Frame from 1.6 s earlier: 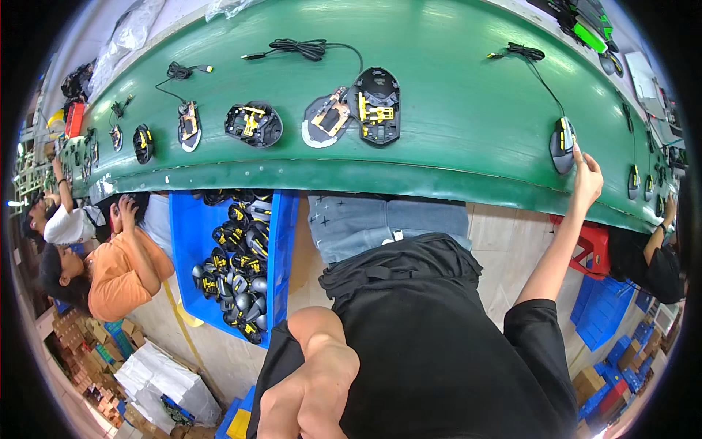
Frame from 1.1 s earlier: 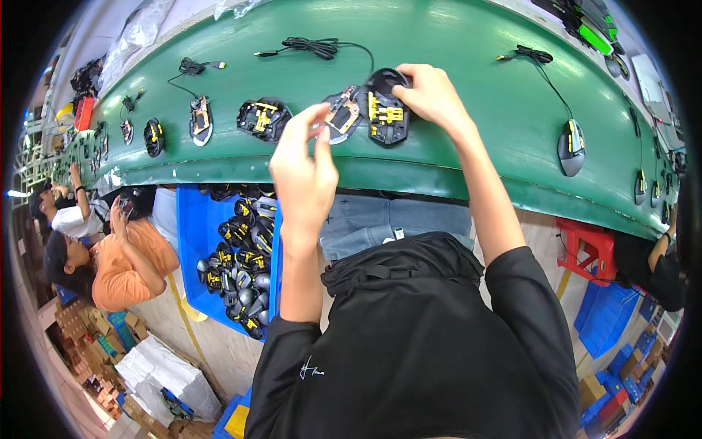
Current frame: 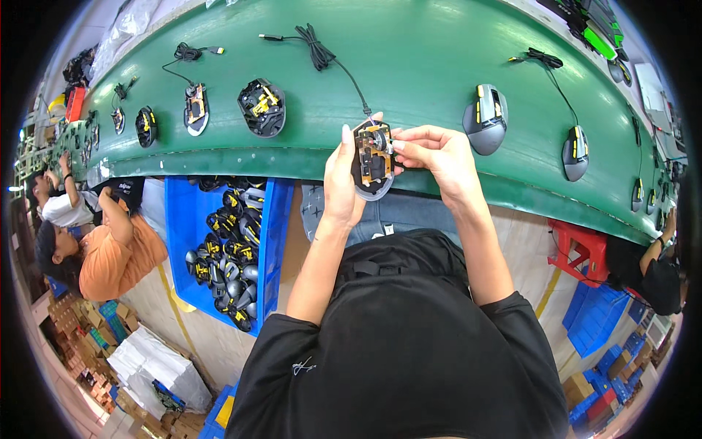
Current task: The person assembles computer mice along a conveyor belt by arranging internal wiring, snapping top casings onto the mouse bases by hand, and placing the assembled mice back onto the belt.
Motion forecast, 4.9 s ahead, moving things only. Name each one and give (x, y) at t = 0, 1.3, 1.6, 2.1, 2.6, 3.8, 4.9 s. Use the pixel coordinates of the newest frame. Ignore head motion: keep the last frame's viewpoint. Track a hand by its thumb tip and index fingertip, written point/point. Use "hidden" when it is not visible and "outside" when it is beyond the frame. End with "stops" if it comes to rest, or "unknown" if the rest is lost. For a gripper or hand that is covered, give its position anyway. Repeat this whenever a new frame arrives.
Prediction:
wired mouse base with circuit board: (373, 159) (357, 188) (351, 187) (356, 195) (342, 176) (315, 164) (296, 172)
grey and yellow mouse top casing: (485, 119) (485, 119) (485, 119) (485, 119) (485, 119) (485, 119) (310, 163)
left hand: (359, 131)/(379, 115) (338, 145)/(381, 152) (331, 145)/(377, 153) (335, 148)/(384, 156) (328, 137)/(373, 136) (349, 158)/(344, 138) (296, 150)/(336, 116)
right hand: (398, 140)/(396, 139) (374, 141)/(384, 135) (368, 138)/(385, 135) (383, 146)/(396, 142) (399, 123)/(403, 121) (359, 205)/(347, 190) (332, 169)/(332, 131)

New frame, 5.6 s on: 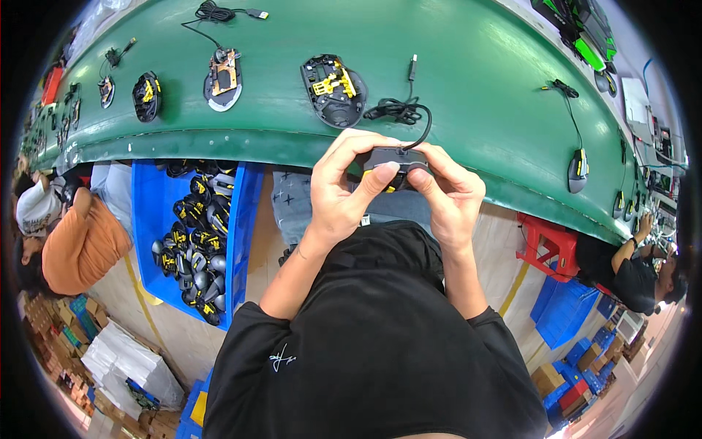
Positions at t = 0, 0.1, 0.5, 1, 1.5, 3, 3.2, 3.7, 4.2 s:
wired mouse base with circuit board: (393, 160) (391, 161) (391, 169) (376, 174) (540, 155) (540, 149) stops
grey and yellow mouse top casing: (393, 171) (391, 172) (389, 165) (376, 168) (541, 150) stops
wired mouse base with circuit board: (224, 79) (224, 79) (224, 79) (224, 79) (234, 77) (308, 165) (308, 165) (315, 169) (305, 147)
left hand: (397, 168)/(393, 143) (396, 168)/(392, 145) (340, 149)/(364, 132) (336, 137)/(365, 116) (235, 82)/(206, 83) (285, 123)/(334, 130) (285, 123)/(335, 130) (305, 130)/(340, 139) (284, 122)/(314, 103)
right hand: (412, 170)/(412, 142) (403, 175)/(408, 147) (383, 184)/(406, 145) (379, 196)/(406, 162) (550, 149)/(554, 157) (332, 118)/(330, 106) (328, 116)/(326, 107) (337, 129)/(342, 124) (343, 134)/(347, 122)

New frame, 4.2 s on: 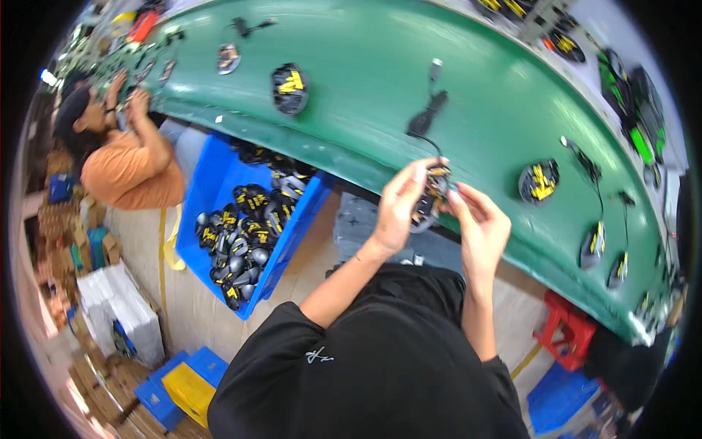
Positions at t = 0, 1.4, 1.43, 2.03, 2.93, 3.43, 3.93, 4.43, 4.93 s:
wired mouse base with circuit board: (429, 196) (430, 199) (431, 200) (432, 198) (424, 193) (429, 205) (439, 211) (455, 180) (558, 227)
grey and yellow mouse top casing: (539, 181) (545, 189) (546, 190) (528, 182) (434, 191) (435, 203) (439, 217) (457, 175) (559, 224)
left hand: (416, 168)/(439, 159) (436, 183)/(434, 160) (436, 184)/(434, 161) (439, 183)/(435, 157) (405, 173)/(431, 153) (432, 191)/(431, 170) (437, 212)/(440, 195) (406, 164)/(429, 160) (276, 92)/(266, 91)
right hand: (455, 194)/(458, 184) (531, 195)/(547, 166) (528, 194)/(547, 166) (509, 182)/(533, 164) (419, 197)/(438, 162) (446, 212)/(464, 177) (440, 227)/(458, 202) (464, 206)/(487, 189) (574, 224)/(580, 233)

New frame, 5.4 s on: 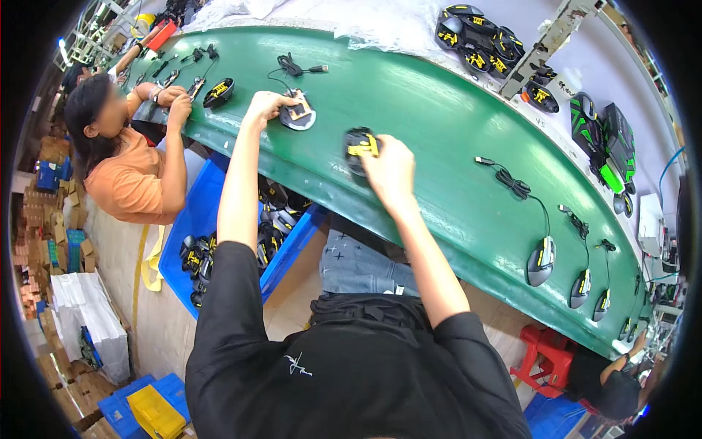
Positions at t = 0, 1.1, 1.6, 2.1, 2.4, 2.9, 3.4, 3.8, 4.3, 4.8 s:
wired mouse base with circuit board: (296, 111) (398, 225) (400, 228) (393, 216) (392, 222) (390, 215) (385, 217) (387, 223) stops
grey and yellow mouse top casing: (362, 151) (489, 209) (489, 209) (489, 209) (489, 209) (489, 209) (489, 209) (501, 208) (493, 207) (408, 218)
left hand: (292, 101)/(279, 102) (398, 227)/(399, 198) (390, 221)/(403, 199) (383, 216)/(395, 193) (386, 223)/(395, 197) (392, 217)/(396, 198) (382, 204)/(387, 195) (391, 213)/(392, 203) (394, 213)/(393, 197) (371, 207)/(396, 195)
right hand: (372, 150)/(386, 141) (412, 220)/(420, 220) (414, 230)/(434, 238) (423, 226)/(425, 220) (409, 221)/(410, 216) (391, 242)/(395, 220) (399, 262)/(397, 242) (499, 216)/(515, 204) (485, 210)/(504, 196) (383, 235)/(399, 209)

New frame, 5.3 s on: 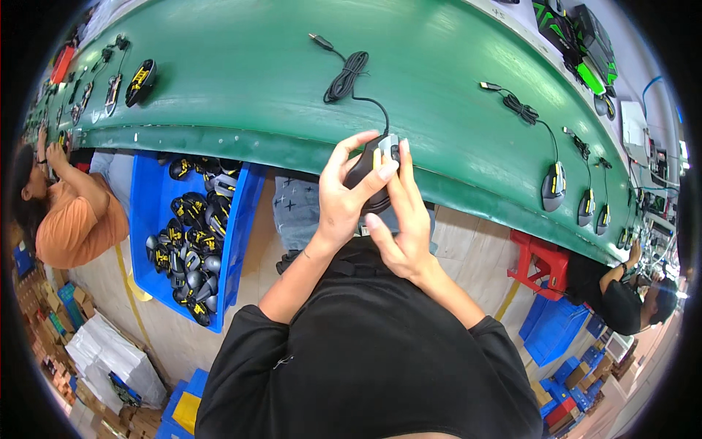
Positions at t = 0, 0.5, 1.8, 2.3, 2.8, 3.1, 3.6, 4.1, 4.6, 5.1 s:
wired mouse base with circuit board: (367, 179) (372, 180) (522, 181) stops
grey and yellow mouse top casing: (375, 171) (373, 189) (522, 178) stops
wired mouse base with circuit board: (113, 94) (113, 94) (117, 93) (134, 75) (187, 66) (222, 72) (268, 93) (303, 95) (319, 107) (348, 154)
grey and yellow mouse top casing: (140, 82) (140, 82) (140, 82) (156, 79) (238, 83) (341, 87) (464, 129) (459, 118) (474, 129) (474, 129)
left hand: (383, 162)/(371, 129) (371, 183)/(369, 161) (132, 87)/(122, 73) (166, 52)/(157, 53) (251, 42)/(238, 36) (288, 66)/(283, 52) (291, 69)/(254, 59) (314, 83)/(280, 81) (351, 90)/(340, 80) (371, 144)/(363, 101)
right hand: (367, 211)/(391, 156) (382, 198)/(395, 165) (467, 148)/(474, 131) (352, 117)/(347, 98) (268, 87)/(249, 58) (364, 108)/(361, 82) (475, 153)/(499, 132) (457, 126)/(479, 102) (423, 119)/(428, 101) (385, 106)/(386, 108)

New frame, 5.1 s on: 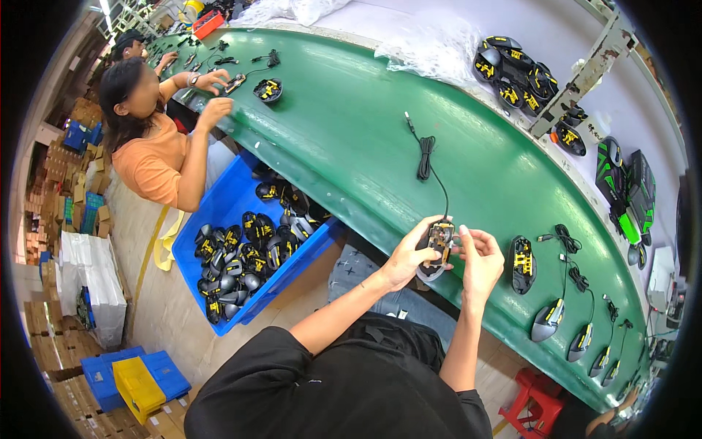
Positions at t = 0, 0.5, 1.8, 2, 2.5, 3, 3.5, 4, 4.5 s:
wired mouse base with circuit board: (435, 249) (432, 252) (424, 258) (425, 260) (422, 255) (428, 254) (436, 254) (430, 254) (437, 263)
grey and yellow mouse top casing: (522, 264) (522, 264) (529, 269) (511, 273) (514, 266) (441, 253) (446, 253) (441, 250) (440, 264)
left hand: (441, 255)/(448, 220) (432, 224)/(447, 219) (438, 248)/(436, 226) (439, 250)/(437, 230) (436, 247)/(437, 230) (421, 234)/(442, 227) (438, 250)/(442, 222) (443, 245)/(448, 227) (441, 268)/(444, 253)
right hand: (464, 230)/(463, 232) (455, 242)/(464, 239) (515, 269)/(539, 262) (514, 267)/(531, 260) (505, 262)/(524, 250) (425, 254)/(440, 234) (436, 255)/(454, 230) (433, 279)/(481, 247) (438, 277)/(455, 257)

